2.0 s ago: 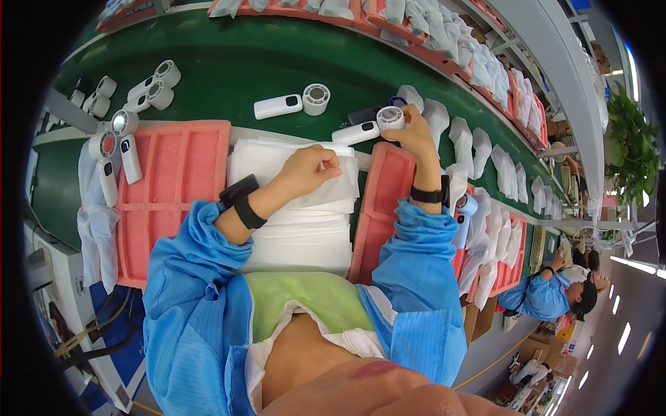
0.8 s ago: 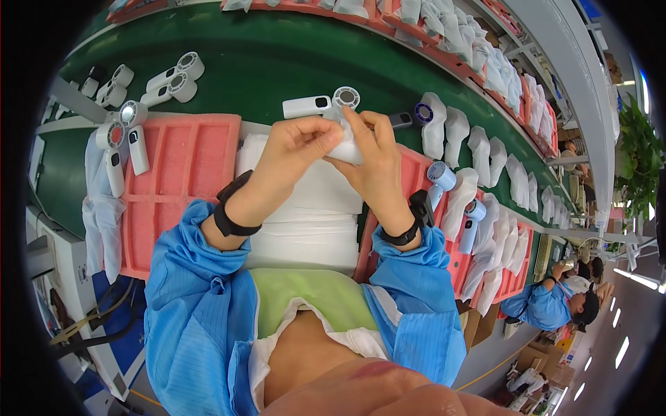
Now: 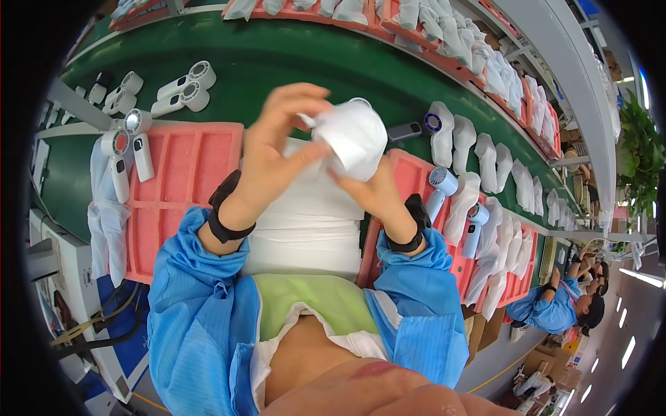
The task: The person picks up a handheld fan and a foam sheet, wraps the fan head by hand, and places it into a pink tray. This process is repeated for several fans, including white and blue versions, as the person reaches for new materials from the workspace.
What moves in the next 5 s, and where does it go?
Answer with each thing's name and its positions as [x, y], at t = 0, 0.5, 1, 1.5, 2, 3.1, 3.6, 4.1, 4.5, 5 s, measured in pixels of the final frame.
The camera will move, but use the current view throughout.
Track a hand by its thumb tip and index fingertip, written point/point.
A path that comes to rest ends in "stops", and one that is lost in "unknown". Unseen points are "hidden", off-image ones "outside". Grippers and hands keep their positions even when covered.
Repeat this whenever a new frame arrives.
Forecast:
white handheld fan: [351, 140] [359, 127] [380, 103] [416, 115] stops
white foam sleeve: [351, 138] [359, 124] [380, 101] [414, 116] stops
dark blue handheld fan: [414, 128] [414, 128] [414, 128] [418, 133] [418, 133] [330, 122] [328, 103] [365, 112] [337, 133] [490, 239]
white foam sleeve: hidden hidden hidden [304, 172] [327, 174] [342, 124] [348, 111] [330, 114] [294, 126] [483, 236]
left hand: [335, 170]/[337, 125] [328, 145]/[320, 131] [352, 196]/[348, 185] [352, 190]/[347, 183] [343, 156]/[338, 155] [345, 157]/[350, 125] [322, 135]/[312, 103] [312, 141]/[301, 131] [276, 108]/[281, 109] [341, 171]/[336, 157]
right hand: [327, 185]/[338, 143] [344, 161]/[357, 134] [380, 119]/[390, 120] [439, 137]/[436, 124] [451, 147]/[463, 110] [336, 141]/[362, 108] [328, 152]/[336, 127] [330, 144]/[352, 121] [318, 175]/[333, 144] [464, 266]/[479, 265]

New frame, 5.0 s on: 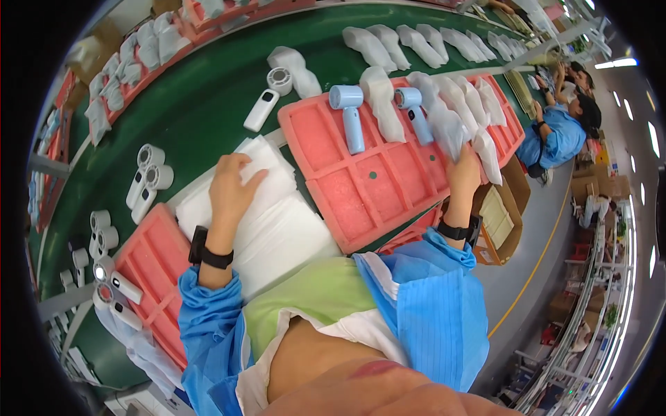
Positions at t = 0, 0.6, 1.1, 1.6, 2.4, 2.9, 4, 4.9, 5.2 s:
white handheld fan: [267, 98] [278, 93] [233, 91] [217, 133] [197, 156] [156, 179] [214, 84] [188, 122] [188, 122]
white foam sleeve: [237, 182] [237, 182] [255, 180] [215, 171] [196, 152] [168, 170] [218, 81] [188, 122] [188, 122]
white handheld fan: [150, 190] [150, 190] [150, 190] [150, 190] [150, 190] [150, 190] [150, 190] [180, 148] [161, 186]
white foam sleeve: hidden hidden hidden hidden hidden hidden [215, 201] [229, 192] [199, 195]
left hand: [260, 168]/[247, 162] [277, 171]/[268, 167] [250, 164]/[246, 163] [198, 163]/[199, 162] [221, 183]/[209, 159] [196, 178]/[173, 156] [198, 157]/[189, 159] [241, 163]/[237, 164] [211, 161]/[213, 166]
right hand: [445, 158]/[460, 148] [299, 77]/[277, 64] [249, 95]/[243, 66] [263, 129]/[242, 91] [223, 160]/[200, 130] [212, 167]/[195, 132] [249, 106]/[248, 83] [288, 97]/[273, 63] [258, 142]/[235, 108]

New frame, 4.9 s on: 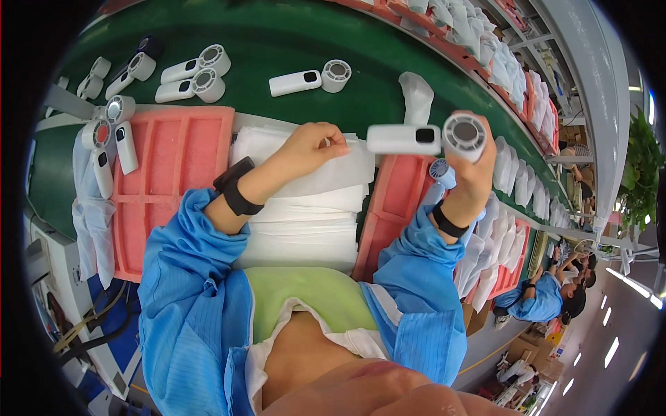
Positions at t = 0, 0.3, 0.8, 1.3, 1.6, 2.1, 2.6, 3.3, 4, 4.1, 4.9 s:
white handheld fan: [429, 138] [392, 149] [342, 126] [361, 123] [323, 122] [319, 117] [374, 97] [440, 124] stops
white foam sleeve: [328, 172] [329, 159] [320, 105] [354, 120] [322, 119] [319, 115] [374, 96] [440, 124] stops
white handheld fan: [310, 79] [310, 79] [310, 79] [310, 79] [310, 79] [310, 79] [310, 79] [337, 101] [359, 149] [357, 141] [341, 129]
white foam sleeve: hidden hidden hidden hidden hidden hidden [300, 166] [300, 166] [312, 149] [316, 144] [316, 86]
left hand: [344, 152]/[339, 149] [339, 131]/[332, 135] [309, 98]/[314, 98] [343, 166]/[368, 140] [329, 136]/[332, 100] [335, 134]/[323, 119] [304, 96]/[295, 93] [347, 173]/[342, 165] [326, 113]/[324, 119] [326, 111]/[324, 116] [316, 103]/[311, 102]
right hand: [447, 154]/[457, 118] [399, 162]/[408, 119] [344, 144]/[355, 103] [346, 126]/[374, 93] [336, 145]/[355, 103] [325, 137]/[336, 110] [371, 124]/[375, 106] [352, 113]/[365, 92] [379, 156]/[396, 118] [376, 155]/[396, 117] [348, 141]/[369, 111]

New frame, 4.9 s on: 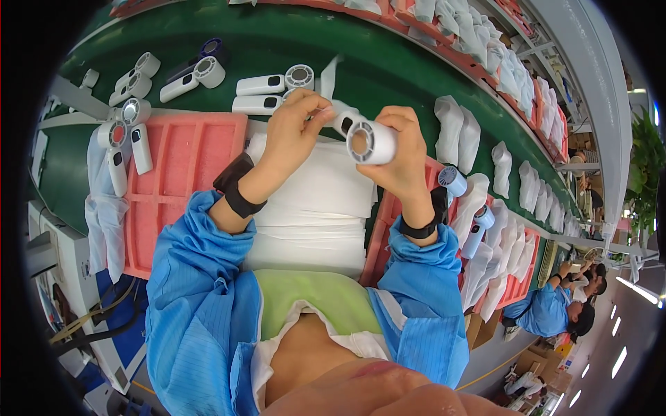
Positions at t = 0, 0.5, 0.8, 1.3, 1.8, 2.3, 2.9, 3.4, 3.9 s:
white handheld fan: [359, 133] [350, 129] [361, 125] [324, 139] [359, 110] [405, 98] [429, 113] stops
white foam sleeve: [332, 94] [337, 92] [347, 111] [332, 139] [357, 110] [405, 98] [429, 113] stops
white handheld fan: [267, 104] [267, 104] [267, 104] [267, 104] [267, 104] [267, 104] [374, 119] [386, 142] [374, 140]
white foam sleeve: hidden hidden hidden hidden hidden [305, 163] [332, 184] [357, 125] [364, 123]
left hand: [330, 111]/[325, 110] [346, 134]/[347, 131] [358, 165]/[371, 151] [346, 166]/[361, 120] [344, 135]/[337, 126] [366, 184]/[358, 167] [356, 175]/[350, 168] [344, 127]/[348, 122] [359, 158]/[361, 149]
right hand: [361, 149]/[382, 119] [346, 142]/[365, 109] [353, 140]/[380, 107] [355, 152]/[386, 111] [354, 144]/[366, 118] [398, 117]/[411, 101] [382, 133]/[402, 104] [367, 167]/[389, 121] [352, 151]/[376, 104]

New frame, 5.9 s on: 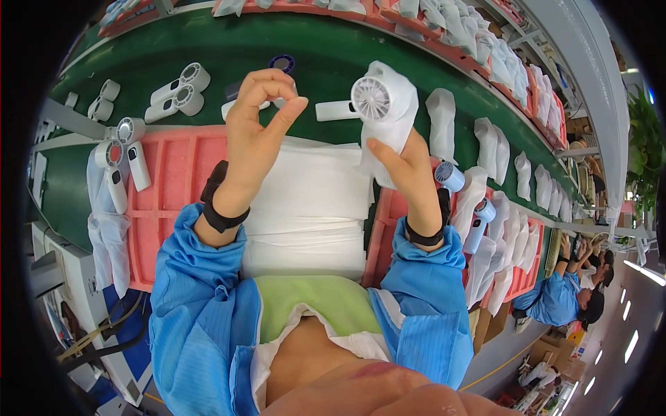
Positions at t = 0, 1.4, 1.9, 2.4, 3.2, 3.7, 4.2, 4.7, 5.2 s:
white handheld fan: [383, 114] [490, 142] stops
white foam sleeve: [389, 125] [490, 142] stops
white handheld fan: [343, 109] [376, 116] [404, 119] [408, 157] [364, 146] [357, 135] [347, 131] [359, 125] [365, 123]
white foam sleeve: [312, 172] [312, 172] [312, 172] [339, 170] [323, 130] [343, 119] [346, 131] [359, 125] [365, 123]
left hand: [308, 111]/[298, 98] [362, 197]/[358, 181] [364, 193]/[358, 184] [352, 148]/[348, 148] [323, 119]/[324, 117] [355, 176]/[369, 162] [344, 171]/[353, 127] [350, 156]/[339, 150] [323, 112]/[314, 106]
right hand: [373, 140]/[376, 118] [398, 118]/[412, 93] [407, 117]/[417, 110] [410, 183]/[422, 135] [360, 173]/[384, 129] [346, 152]/[358, 109] [336, 169]/[338, 132] [349, 154]/[357, 124] [369, 149]/[379, 120]

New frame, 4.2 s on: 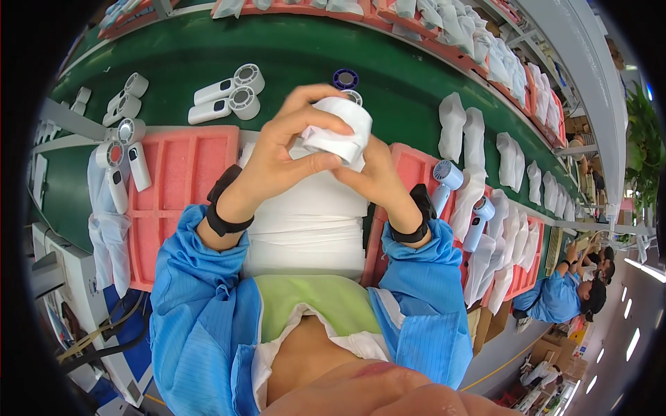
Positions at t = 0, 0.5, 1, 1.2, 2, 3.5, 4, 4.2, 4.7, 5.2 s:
white handheld fan: [339, 130] [353, 124] [359, 122] [407, 95] [435, 119] stops
white foam sleeve: [339, 130] [353, 124] [359, 122] [407, 95] [435, 119] stops
white handheld fan: [351, 99] [351, 99] [351, 99] [351, 99] [436, 126] [334, 119] [349, 113] [348, 115] [439, 97] [435, 97]
white foam sleeve: hidden hidden [315, 177] [315, 177] [338, 173] [335, 119] [349, 113] [350, 114] [439, 97] [435, 95]
dark blue handheld fan: [338, 81] [338, 81] [338, 81] [338, 81] [338, 81] [338, 81] [338, 81] [338, 81] [338, 81] [396, 111]
left hand: [339, 169]/[347, 126] [346, 154]/[334, 148] [319, 111]/[310, 105] [358, 161]/[351, 154] [355, 159]/[350, 156] [333, 144]/[353, 108] [341, 135]/[321, 105] [343, 140]/[332, 127] [369, 172]/[360, 162] [361, 187]/[356, 179]
right hand: [333, 167]/[334, 130] [346, 152]/[353, 122] [365, 147]/[375, 118] [404, 123]/[419, 107] [444, 135]/[461, 103] [345, 165]/[362, 115] [345, 150]/[354, 118] [344, 147]/[356, 122] [425, 117]/[443, 104] [418, 119]/[420, 92]

